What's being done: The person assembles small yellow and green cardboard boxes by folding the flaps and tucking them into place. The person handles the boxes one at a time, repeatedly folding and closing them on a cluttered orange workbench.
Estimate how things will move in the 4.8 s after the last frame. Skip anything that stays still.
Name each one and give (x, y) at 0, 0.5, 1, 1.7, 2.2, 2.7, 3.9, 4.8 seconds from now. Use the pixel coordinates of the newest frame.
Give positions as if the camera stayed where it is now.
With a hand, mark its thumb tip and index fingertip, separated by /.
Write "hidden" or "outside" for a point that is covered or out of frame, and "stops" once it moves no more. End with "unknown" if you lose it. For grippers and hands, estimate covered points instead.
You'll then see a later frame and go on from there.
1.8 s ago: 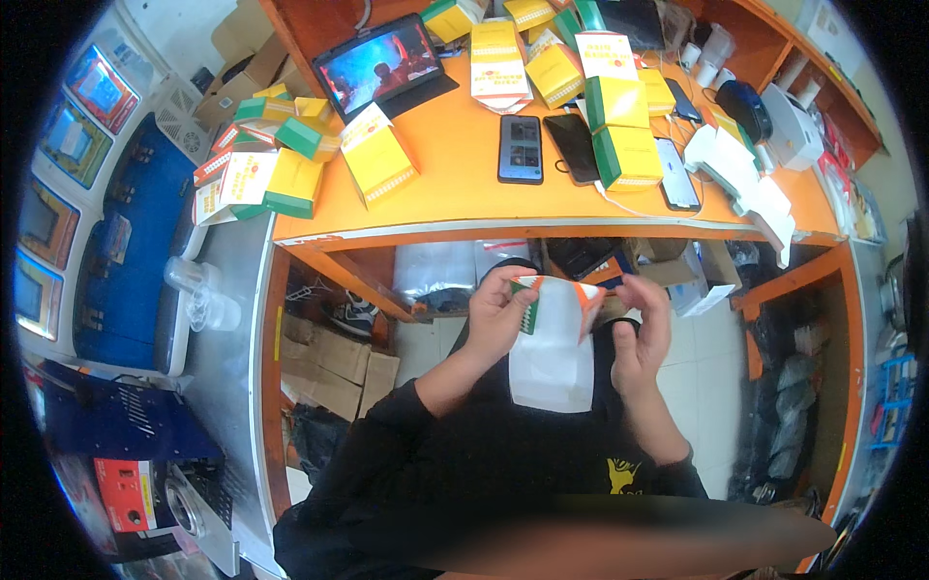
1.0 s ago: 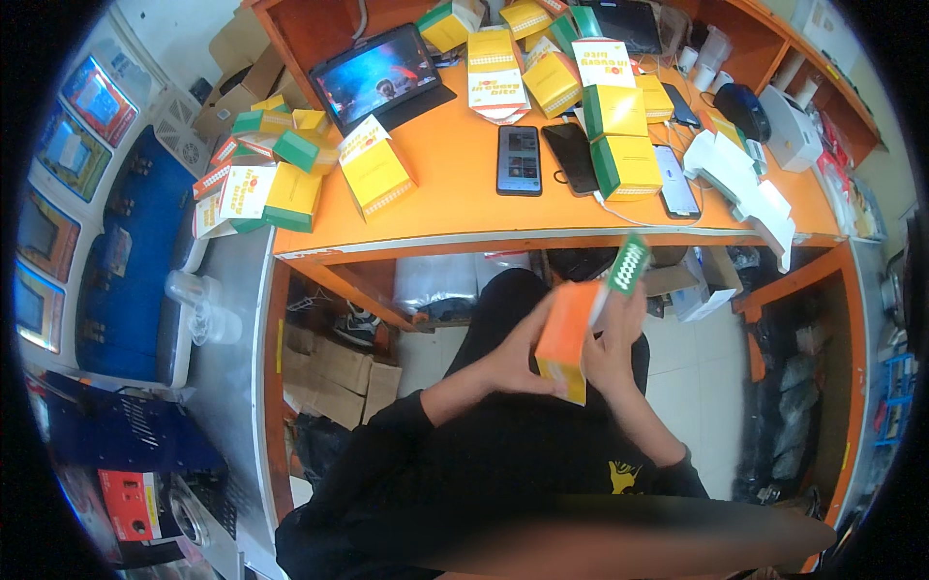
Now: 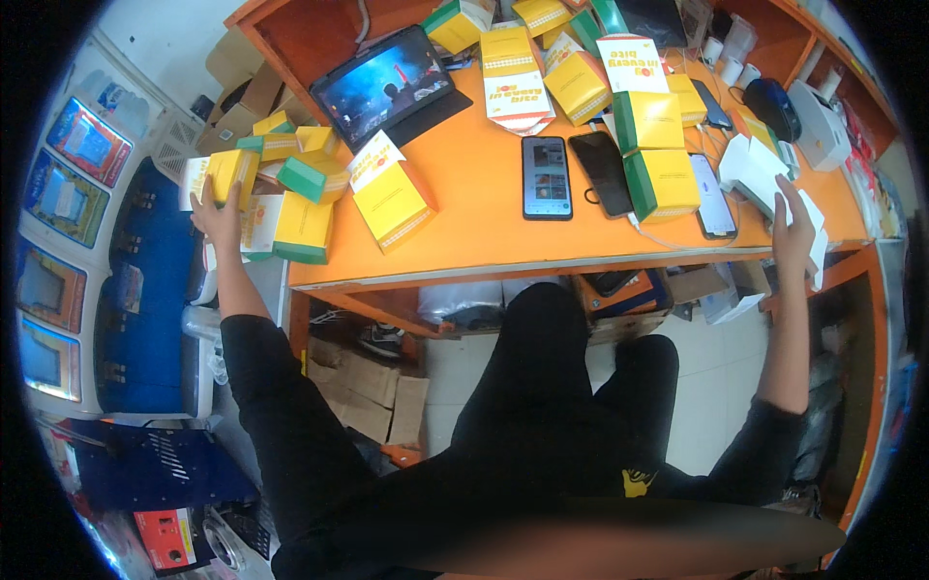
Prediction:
yellow and green cardboard box: (225, 177) (221, 195) stops
yellow and green cardboard box: (769, 196) (762, 184) (764, 187) (649, 318) (598, 314) (651, 320) (580, 316) (585, 339)
left hand: (234, 185)/(205, 181) (255, 208)/(228, 190) (386, 275)/(361, 237) (594, 364)/(606, 303) (593, 350)/(592, 338) (608, 350)/(606, 336) (576, 367)/(569, 339) (594, 383)/(602, 374)
right hand: (776, 196)/(778, 178) (762, 201)/(761, 200) (773, 201)/(765, 183) (625, 366)/(619, 329) (636, 339)/(639, 333) (619, 353)/(621, 337) (629, 355)/(634, 345) (612, 392)/(617, 386)

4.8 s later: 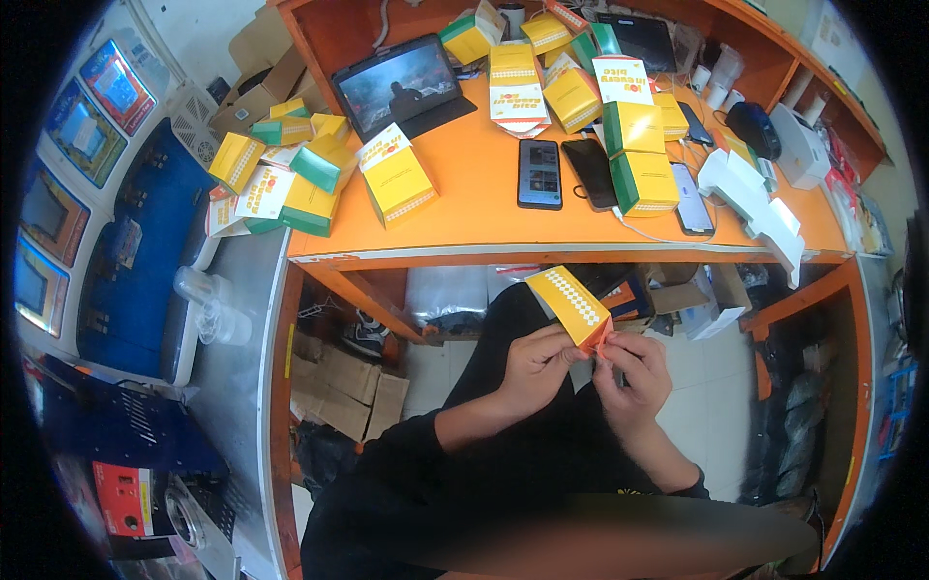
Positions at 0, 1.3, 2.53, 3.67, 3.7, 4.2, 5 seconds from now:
yellow and green cardboard box: (573, 309) (699, 312) (659, 375) (546, 333) (546, 333) (521, 359) (548, 323)
left hand: (582, 350)/(589, 341) (593, 347)/(550, 280) (591, 366)/(596, 341) (570, 339)/(573, 330) (567, 336)/(568, 327) (546, 366)/(547, 346) (587, 393)/(593, 378)
right hand: (600, 361)/(605, 350) (652, 343)/(639, 331) (598, 362)/(627, 333) (592, 374)/(598, 368) (590, 375)/(597, 369) (591, 363)/(596, 361) (567, 362)/(559, 331)

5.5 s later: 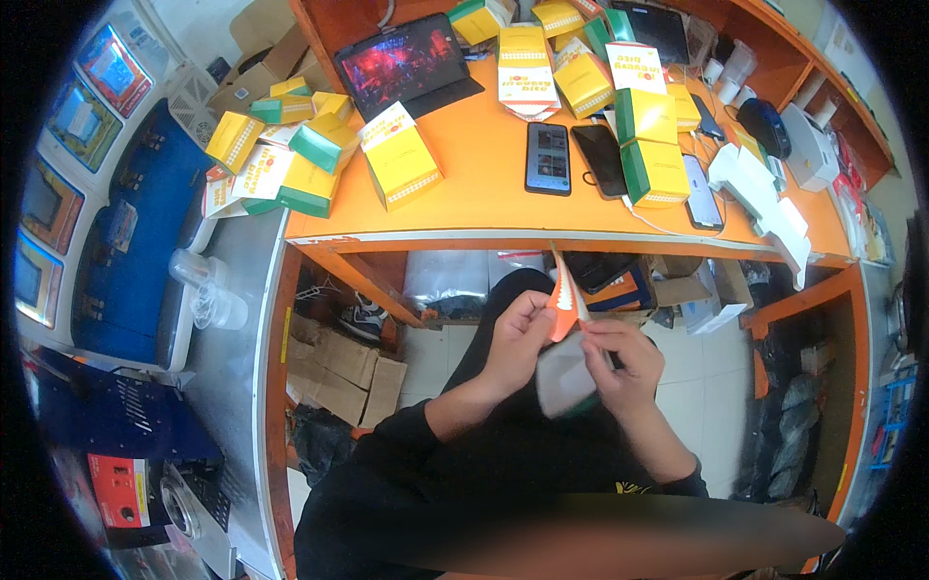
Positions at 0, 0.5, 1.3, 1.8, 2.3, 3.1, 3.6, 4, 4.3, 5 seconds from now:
yellow and green cardboard box: (566, 336) (560, 358) (554, 337) (554, 337) (593, 356) (598, 347) (593, 355) (593, 353) (568, 357) (608, 315)
left hand: (549, 305)/(559, 305) (576, 342)/(579, 335) (590, 375)/(594, 347) (587, 357)/(585, 334) (578, 340)/(569, 335) (577, 345)/(576, 346) (582, 364)/(582, 305) (584, 357)/(592, 318) (547, 315)/(550, 299) (549, 398)/(547, 265)
right hand: (583, 345)/(590, 339) (579, 358)/(591, 349) (579, 357)/(584, 317) (594, 345)/(592, 321) (626, 324)/(627, 317) (594, 343)/(592, 341) (599, 340)/(584, 337) (587, 346)/(582, 331) (619, 346)/(618, 332) (707, 308)/(690, 287)

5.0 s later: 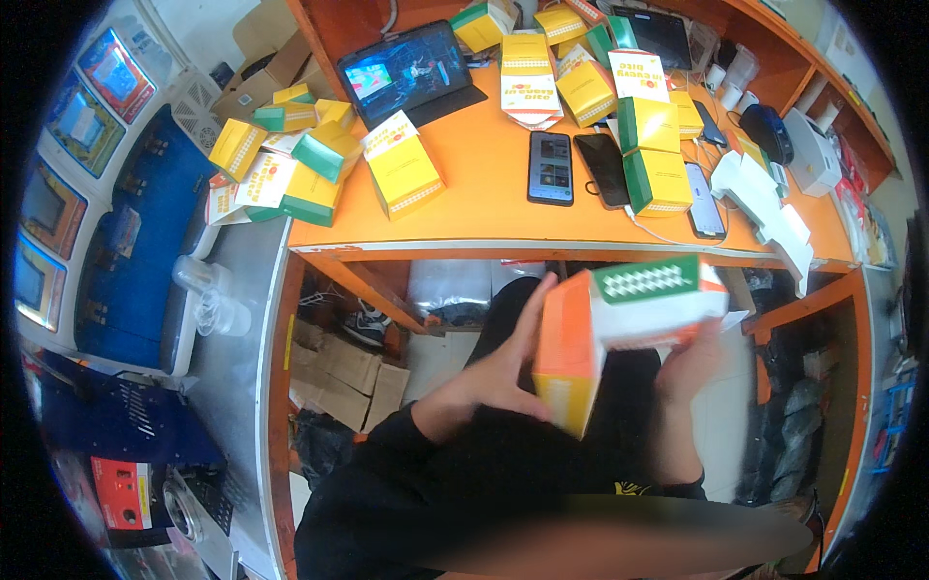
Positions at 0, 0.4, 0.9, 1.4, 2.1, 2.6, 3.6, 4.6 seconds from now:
yellow and green cardboard box: (610, 326) (553, 282) (612, 328) (291, 93) (317, 87) stops
yellow and green cardboard box: (765, 212) (765, 212) (765, 212) (765, 212) (753, 202) (749, 199) (750, 197) (748, 205)
left hand: (549, 410)/(549, 277) (541, 351)/(506, 270) (579, 417)/(607, 314) (328, 119)/(298, 88) (452, 186)/(443, 139) (506, 275)/(503, 227) (506, 298)/(504, 243) unknown
right hand: (708, 318)/(691, 298) (636, 336)/(698, 296) (598, 335)/(604, 303) (695, 270)/(697, 243) (743, 207)/(741, 203) (749, 201)/(745, 201) (757, 200)/(750, 201) (756, 212)/(758, 214)

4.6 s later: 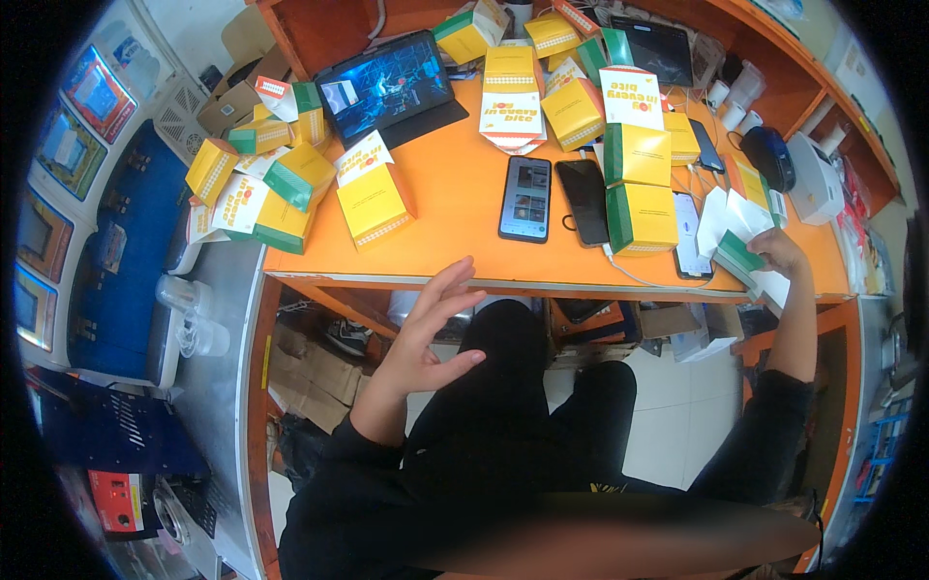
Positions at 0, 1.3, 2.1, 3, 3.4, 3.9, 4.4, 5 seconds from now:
yellow and green cardboard box: (742, 238) (740, 239) (748, 240) (570, 370) (557, 391) (535, 433) (527, 443) (510, 415)
right hand: (749, 247)/(751, 248) (738, 255)/(727, 248) (733, 247)/(737, 236) (597, 347)/(606, 332) (565, 387)/(566, 377) (555, 416)/(550, 403) (623, 370)/(633, 355) (555, 409)/(561, 406)

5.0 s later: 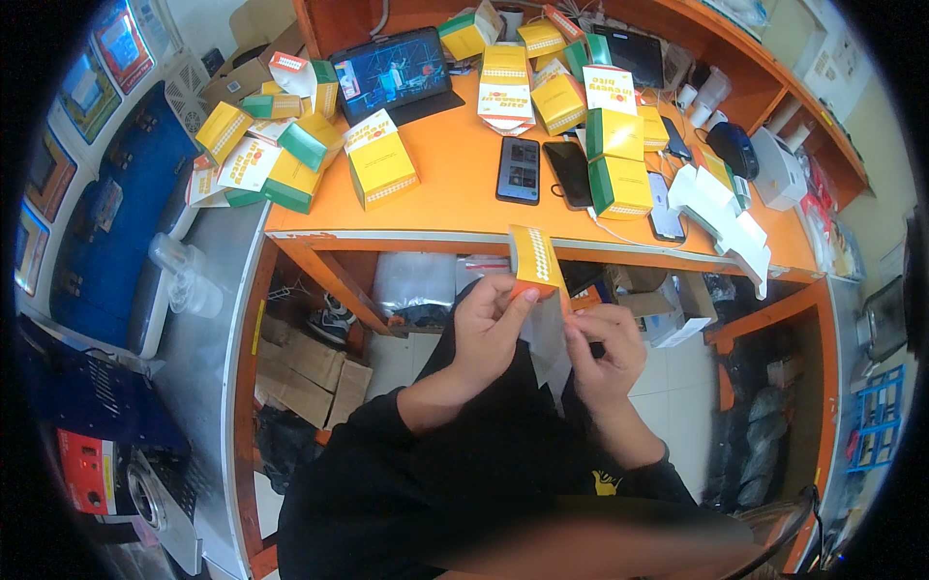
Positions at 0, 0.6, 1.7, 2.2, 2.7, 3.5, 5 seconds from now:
yellow and green cardboard box: (541, 293) (536, 275) (632, 260) (618, 358) (641, 346) (572, 303) (506, 316)
left hand: (532, 297)/(532, 285) (548, 317)/(554, 303) (571, 355)/(568, 307) (553, 322)/(552, 315) (560, 337)/(573, 320) (528, 315)/(524, 319) (554, 370)/(557, 345)
right hand: (564, 330)/(571, 322) (565, 325)/(566, 316) (607, 320)/(605, 299) (588, 342)/(595, 318) (575, 338)/(580, 313) (619, 299)/(619, 291) (529, 345)/(528, 321)

